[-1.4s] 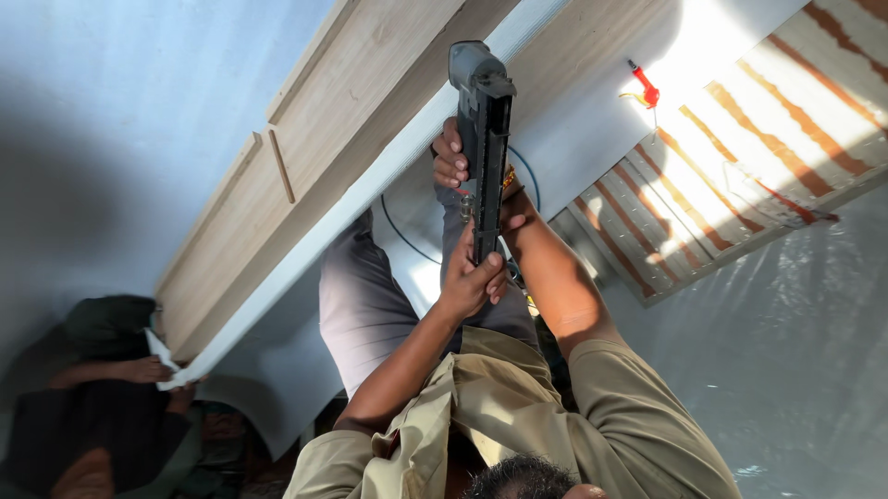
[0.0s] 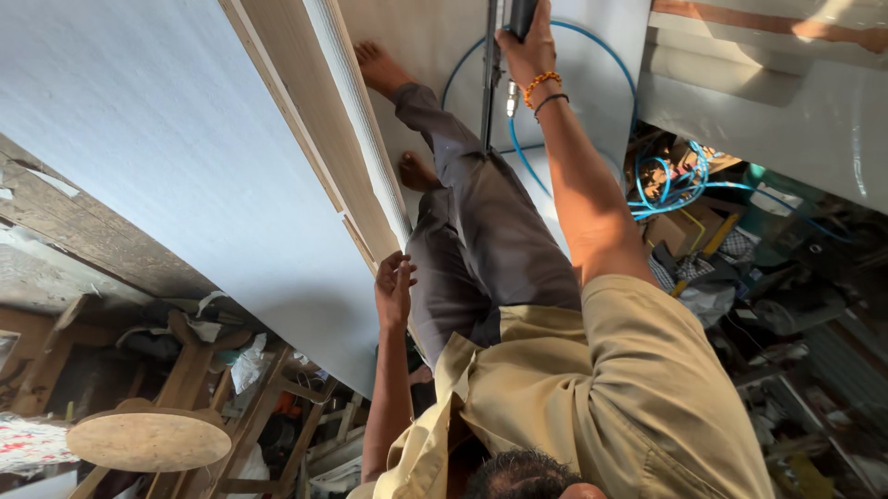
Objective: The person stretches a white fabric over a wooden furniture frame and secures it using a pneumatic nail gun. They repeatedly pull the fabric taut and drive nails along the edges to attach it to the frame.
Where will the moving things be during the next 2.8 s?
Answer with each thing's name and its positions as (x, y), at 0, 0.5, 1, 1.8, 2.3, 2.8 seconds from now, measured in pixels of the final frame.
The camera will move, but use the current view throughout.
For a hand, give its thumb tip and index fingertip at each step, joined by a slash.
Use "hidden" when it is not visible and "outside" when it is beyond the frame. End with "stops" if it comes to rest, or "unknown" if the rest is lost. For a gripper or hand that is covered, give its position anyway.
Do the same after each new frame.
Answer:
pneumatic nail gun with blue air hose: (508, 25) (512, 71) (501, 40) outside stops
left hand: (404, 264)/(402, 255) (418, 248)/(411, 240) (410, 228)/(401, 214) (398, 223)/(384, 214) (489, 223)/(480, 214) (572, 217)/(576, 213)
right hand: (496, 24)/outside (506, 49)/(511, 54) unknown

